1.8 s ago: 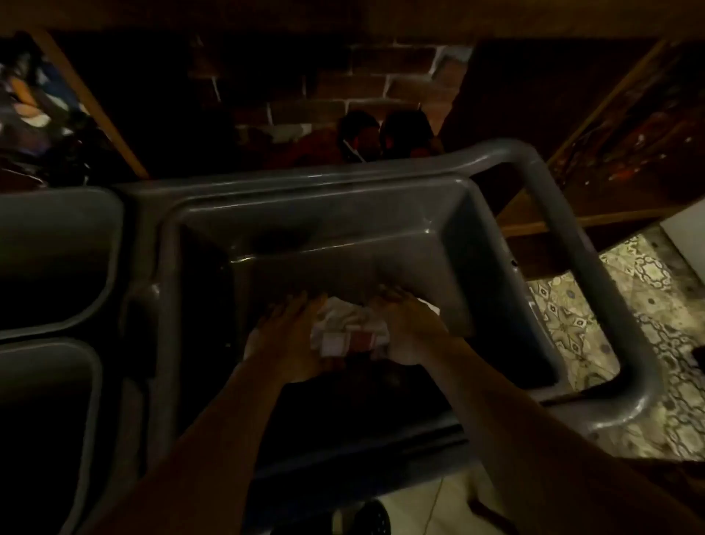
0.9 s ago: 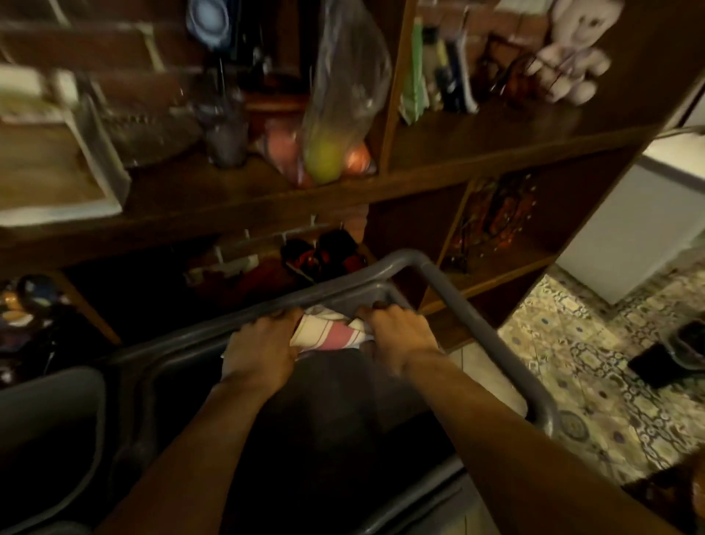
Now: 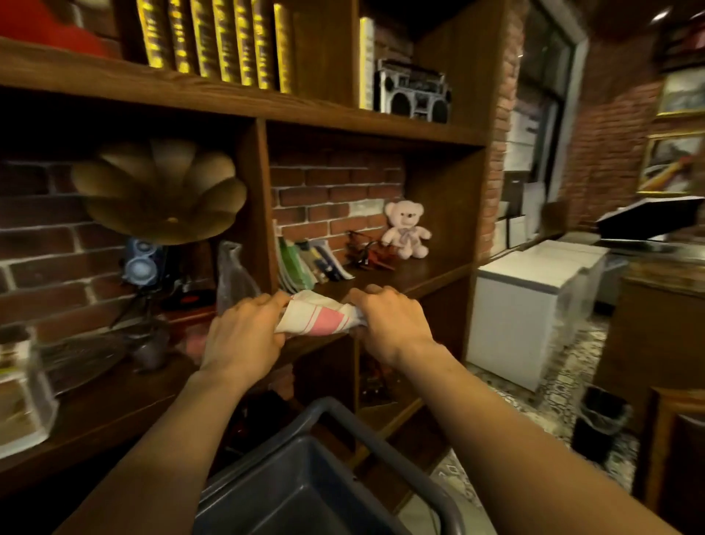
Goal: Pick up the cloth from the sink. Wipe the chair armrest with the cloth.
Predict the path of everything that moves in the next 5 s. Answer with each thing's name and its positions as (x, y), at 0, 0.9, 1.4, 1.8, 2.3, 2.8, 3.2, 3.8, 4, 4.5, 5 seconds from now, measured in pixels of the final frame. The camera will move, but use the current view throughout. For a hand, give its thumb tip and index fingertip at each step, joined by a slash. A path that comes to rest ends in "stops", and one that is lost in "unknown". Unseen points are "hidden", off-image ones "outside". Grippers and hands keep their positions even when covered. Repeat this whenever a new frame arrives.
white cloth with pink stripes: (321, 315) outside outside outside outside outside outside outside outside outside (621, 533)
left hand: (287, 333)/(292, 298) outside outside outside outside outside outside outside outside outside outside
right hand: (348, 324)/(344, 300) outside outside outside outside outside outside outside outside outside outside/(623, 524)

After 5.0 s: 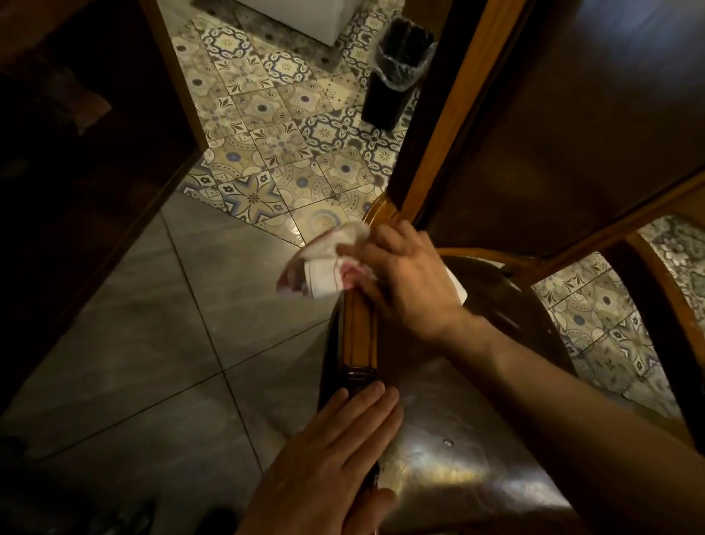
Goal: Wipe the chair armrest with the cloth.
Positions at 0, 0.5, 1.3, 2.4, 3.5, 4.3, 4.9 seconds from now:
white cloth with pink stripes: (336, 265) (338, 231) (324, 372) outside outside outside outside
left hand: (393, 500)/(399, 419) (393, 490)/(397, 420) (389, 489)/(389, 457) outside outside outside outside
right hand: (354, 274)/(345, 246) (347, 241)/(346, 224) (342, 381)/(337, 353) outside outside outside outside

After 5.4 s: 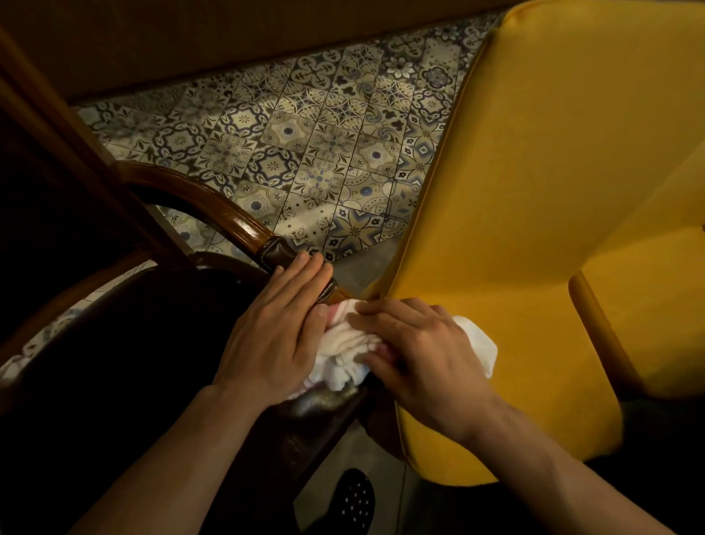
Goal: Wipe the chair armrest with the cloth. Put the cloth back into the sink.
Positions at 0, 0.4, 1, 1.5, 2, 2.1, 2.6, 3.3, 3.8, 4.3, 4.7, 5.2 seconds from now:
white cloth with pink stripes: (358, 344) (470, 235) (219, 241) (124, 195) (170, 220) (182, 228) (217, 251) (306, 305) (288, 213) hidden hidden hidden
left hand: (318, 299)/(327, 263) (323, 303)/(327, 263) (332, 307)/(328, 262) (335, 312)/(332, 267) (330, 309)/(329, 262) (329, 307)/(327, 259) (325, 303)/(325, 255) (267, 328)/(279, 270) (169, 224)/(197, 106) unknown
right hand: (363, 351)/(352, 321) (474, 236)/(478, 234) (240, 235)/(231, 219) (145, 179)/(140, 163) (201, 209)/(196, 197) (217, 220)/(208, 205) (250, 242)/(235, 220) (278, 359)/(292, 277) (415, 263)/(397, 179) unknown

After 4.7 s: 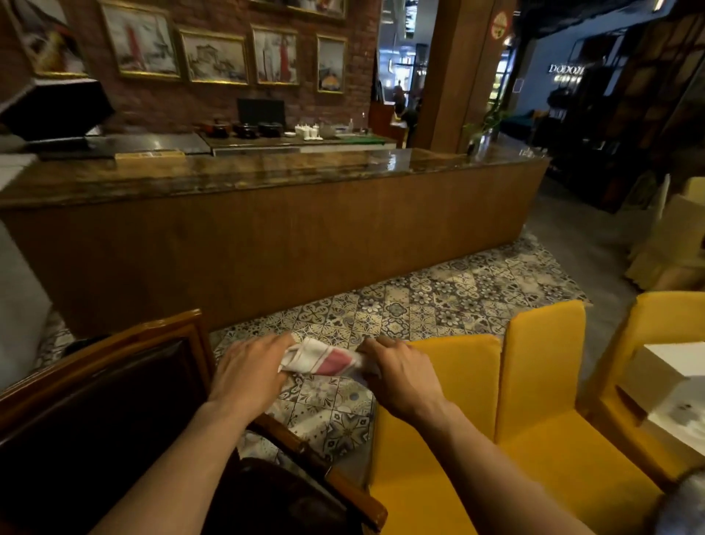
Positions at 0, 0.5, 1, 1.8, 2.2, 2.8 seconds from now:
white cloth with pink stripes: (324, 360) (196, 364) hidden hidden hidden hidden
left hand: (290, 376)/(298, 335) (153, 405)/(151, 362) unknown
right hand: (355, 369)/(358, 349) (244, 364)/(245, 333) unknown

